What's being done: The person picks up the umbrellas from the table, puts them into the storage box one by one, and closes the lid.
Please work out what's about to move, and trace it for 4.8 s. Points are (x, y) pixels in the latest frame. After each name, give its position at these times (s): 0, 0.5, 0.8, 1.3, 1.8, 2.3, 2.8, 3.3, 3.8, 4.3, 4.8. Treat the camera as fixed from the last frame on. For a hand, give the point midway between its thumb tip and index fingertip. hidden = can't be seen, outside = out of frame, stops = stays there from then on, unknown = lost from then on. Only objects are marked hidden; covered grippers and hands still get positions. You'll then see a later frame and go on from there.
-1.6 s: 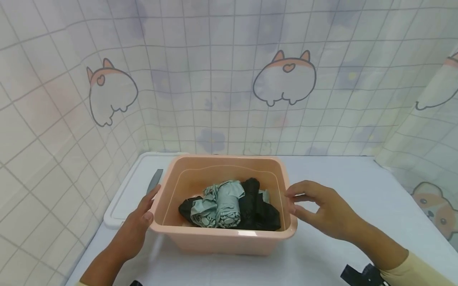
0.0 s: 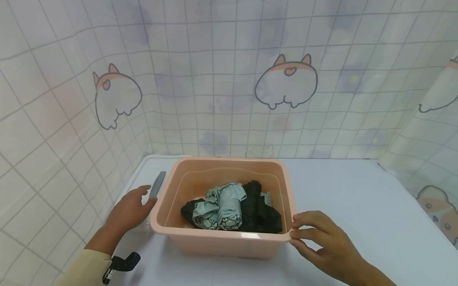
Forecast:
white box lid with grey handle: (153, 191) (153, 191) (153, 191) (153, 191) (153, 191) (153, 191) (153, 190) (153, 191) (151, 190) (151, 186) (149, 180)

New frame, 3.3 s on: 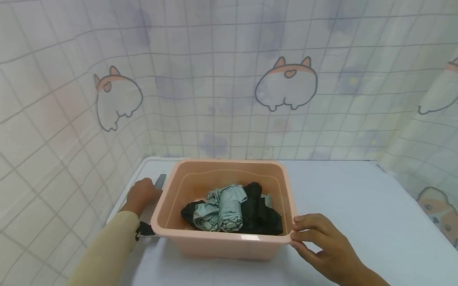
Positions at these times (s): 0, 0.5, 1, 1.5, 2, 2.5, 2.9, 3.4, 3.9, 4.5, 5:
white box lid with grey handle: (153, 192) (152, 191) (152, 187) (150, 182) (146, 179) (144, 177) (143, 172) (141, 167) (137, 163) (131, 156) (129, 153)
left hand: (159, 192) (160, 190) (157, 188) (154, 184) (152, 180) (150, 178) (148, 174) (147, 170) (143, 166) (137, 161) (135, 157)

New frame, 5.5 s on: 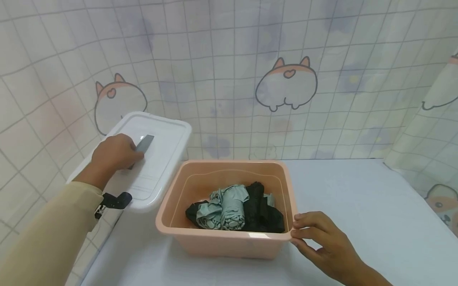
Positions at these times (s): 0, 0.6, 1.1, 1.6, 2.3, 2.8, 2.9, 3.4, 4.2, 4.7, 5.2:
white box lid with grey handle: (135, 153) (143, 156) (153, 159) (160, 161) (168, 163) (175, 168) (176, 168) (182, 171) (194, 175) (200, 178) (207, 183)
left hand: (140, 156) (148, 156) (155, 159) (162, 162) (168, 163) (175, 166) (176, 167) (182, 169) (192, 173) (198, 178) (205, 183)

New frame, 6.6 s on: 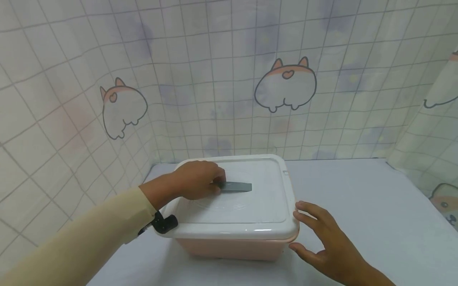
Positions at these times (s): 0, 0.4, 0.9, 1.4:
left hand: (220, 188) (222, 191) (220, 189) (200, 193)
right hand: (291, 227) (290, 230) (289, 232) (300, 227)

